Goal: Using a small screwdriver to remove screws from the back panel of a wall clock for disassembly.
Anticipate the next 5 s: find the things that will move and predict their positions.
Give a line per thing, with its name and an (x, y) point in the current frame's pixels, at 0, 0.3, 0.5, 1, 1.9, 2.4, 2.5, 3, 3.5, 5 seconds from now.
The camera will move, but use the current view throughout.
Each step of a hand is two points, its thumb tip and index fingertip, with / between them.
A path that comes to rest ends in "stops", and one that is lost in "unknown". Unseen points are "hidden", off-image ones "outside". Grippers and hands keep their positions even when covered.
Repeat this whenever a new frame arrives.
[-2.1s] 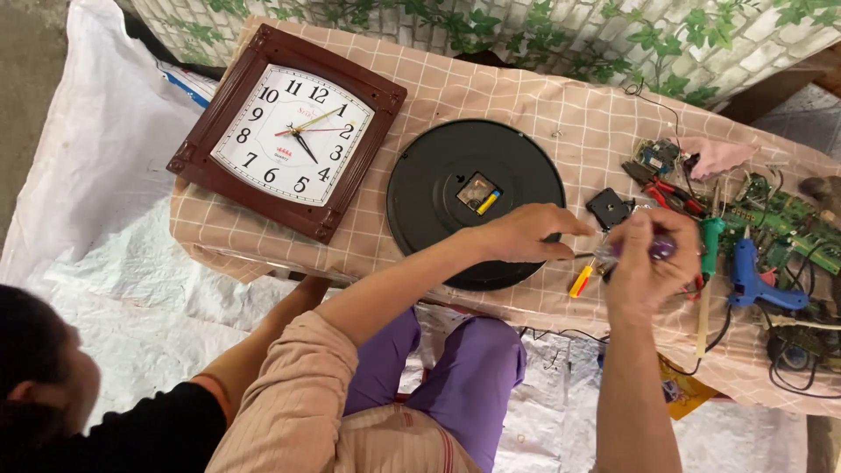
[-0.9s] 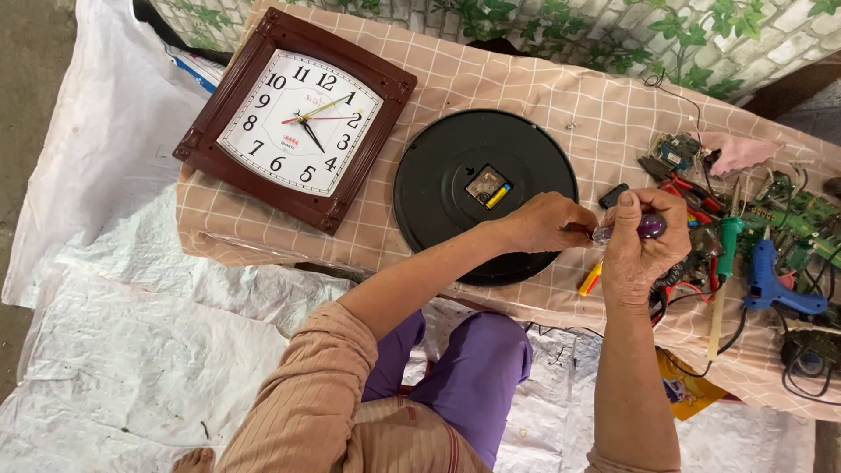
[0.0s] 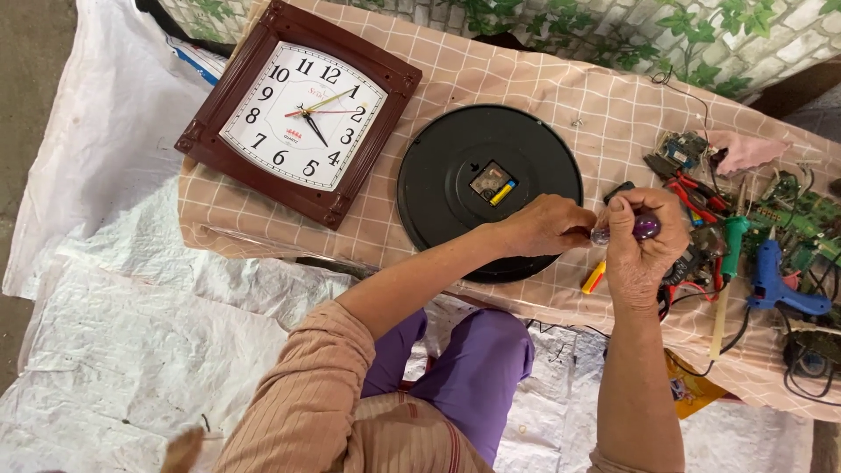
purple-handled screwdriver: (610, 234) (614, 224) (615, 225) (614, 225) (613, 227) (617, 228) (616, 227) (617, 226) (615, 227) (616, 217)
left hand: (589, 242)/(582, 242) (585, 238)/(585, 233) (584, 238)/(582, 232) (585, 236)/(584, 229) (585, 238)/(584, 232) (595, 248)/(604, 227) (602, 248)/(607, 229) (603, 245)/(605, 227) (605, 246)/(604, 233) (616, 242)/(616, 223)
right hand: (616, 192)/(621, 196) (616, 197)/(645, 190) (616, 201)/(640, 200) (617, 201)/(639, 202) (618, 204)/(640, 206) (615, 215)/(640, 209) (612, 214)/(638, 210) (614, 216)/(652, 200) (603, 229)/(628, 202) (613, 223)/(645, 185)

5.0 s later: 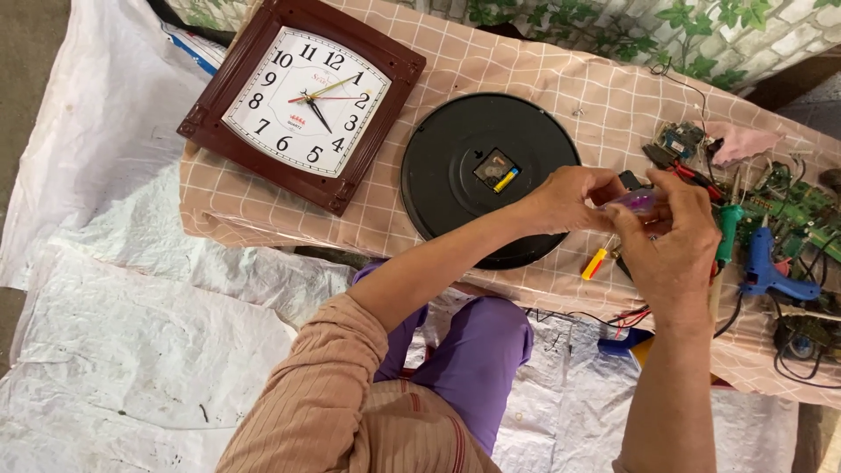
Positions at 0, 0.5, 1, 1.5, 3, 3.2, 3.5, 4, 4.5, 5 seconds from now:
right hand: (617, 210)/(649, 172) (630, 208)/(656, 171) (631, 209)/(650, 179) (642, 209)/(651, 181) (621, 210)/(644, 168) (636, 216)/(630, 177) (628, 211)/(642, 179) (639, 211)/(637, 173) (635, 213)/(633, 175) (622, 210)/(636, 166)

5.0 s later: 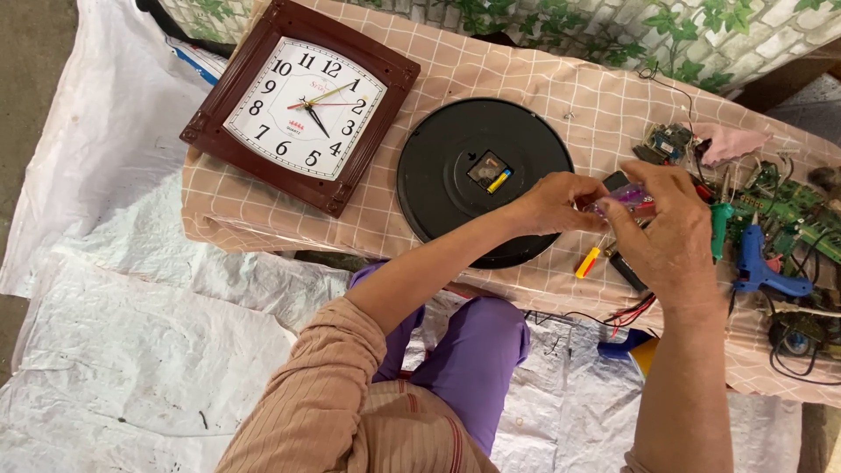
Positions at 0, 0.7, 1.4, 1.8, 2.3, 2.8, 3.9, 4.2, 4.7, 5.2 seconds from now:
right hand: (611, 208)/(622, 165) (624, 213)/(618, 172) (617, 206)/(619, 172) (614, 209)/(614, 176) (626, 213)/(613, 177) (617, 216)/(606, 178) (616, 213)/(621, 176) (623, 218)/(609, 180) (624, 218)/(621, 181) (619, 218)/(630, 175)

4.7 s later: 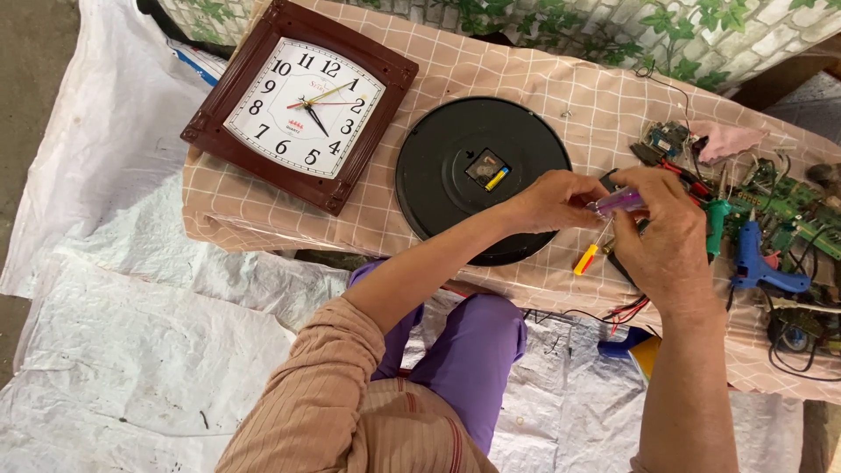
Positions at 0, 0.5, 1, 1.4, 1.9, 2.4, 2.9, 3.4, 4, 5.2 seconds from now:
purple-handled screwdriver: (607, 204) (607, 203) (606, 201) (609, 205) (608, 209) (606, 209) (603, 215) (606, 208) (604, 209) (628, 264)
left hand: (597, 227)/(606, 214) (596, 228)/(603, 213) (599, 228)/(598, 212) (595, 229)/(599, 217) (594, 232)/(599, 216) (595, 235)/(596, 213) (593, 241)/(595, 219) (596, 239)/(592, 214) (592, 234)/(610, 212) (611, 254)/(630, 250)
right hand: (621, 215)/(617, 178) (616, 215)/(626, 172) (610, 210)/(631, 171) (608, 213)/(626, 162) (610, 212)/(631, 182) (614, 212)/(629, 188) (616, 227)/(606, 199) (612, 215)/(630, 199) (624, 219)/(623, 190) (624, 276)/(651, 255)

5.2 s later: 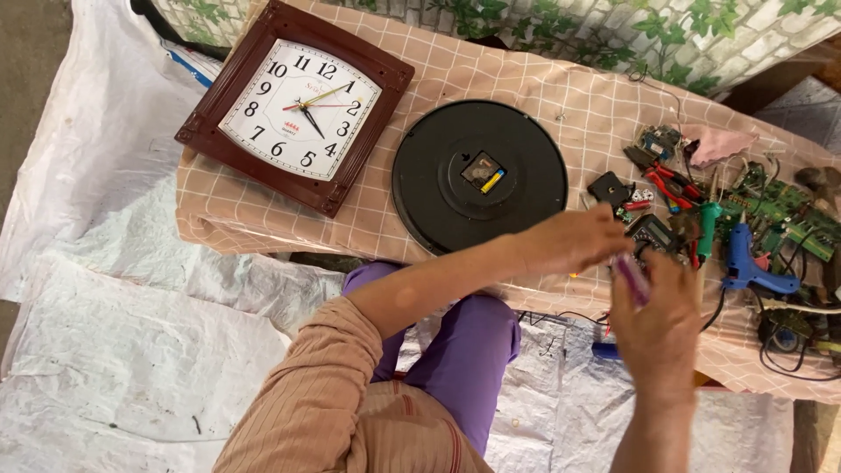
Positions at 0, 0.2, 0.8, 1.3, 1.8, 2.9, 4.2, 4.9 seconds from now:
purple-handled screwdriver: (623, 263) (608, 272) (584, 179) (578, 172) (583, 172) (607, 228) (594, 290) (595, 283)
round black wall clock: (480, 181) (480, 181) (480, 181) (480, 181) (480, 181) (480, 181) (475, 179) (472, 197)
left hand: (606, 253)/(624, 249) (597, 270)/(610, 268) (529, 145)/(540, 117) (526, 146)/(536, 123) (547, 134)/(559, 123) (533, 108)/(541, 106) (490, 196)/(482, 143) (465, 217)/(497, 164)
right hand: (619, 275)/(645, 254) (611, 298)/(625, 273) (597, 195)/(591, 191) (583, 192)/(592, 183) (589, 193)/(598, 178) (609, 257)/(625, 236) (602, 317)/(619, 304) (604, 307)/(620, 292)

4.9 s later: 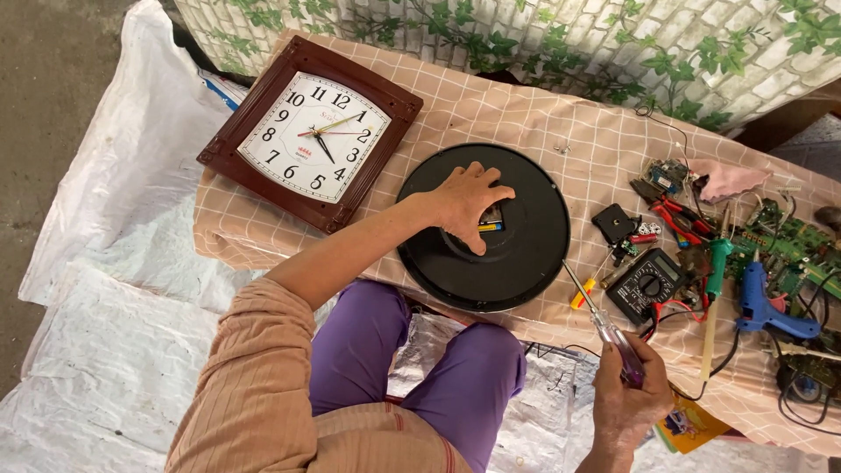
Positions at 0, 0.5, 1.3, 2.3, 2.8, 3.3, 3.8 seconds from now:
purple-handled screwdriver: (603, 325) (601, 248) (580, 251) (603, 248) (604, 236) (606, 229) (606, 218)
left hand: (474, 247)/(508, 196) (445, 226)/(412, 184) (424, 179)/(427, 157) (569, 239)/(588, 226) (583, 241)/(591, 239) (585, 237)/(593, 237) (595, 233)/(610, 221)
right hand: (611, 351)/(629, 336) (602, 277)/(615, 272) (576, 278)/(594, 272) (619, 259)/(628, 250) (617, 237)/(629, 231) (618, 228)/(626, 221) (613, 219)/(624, 214)

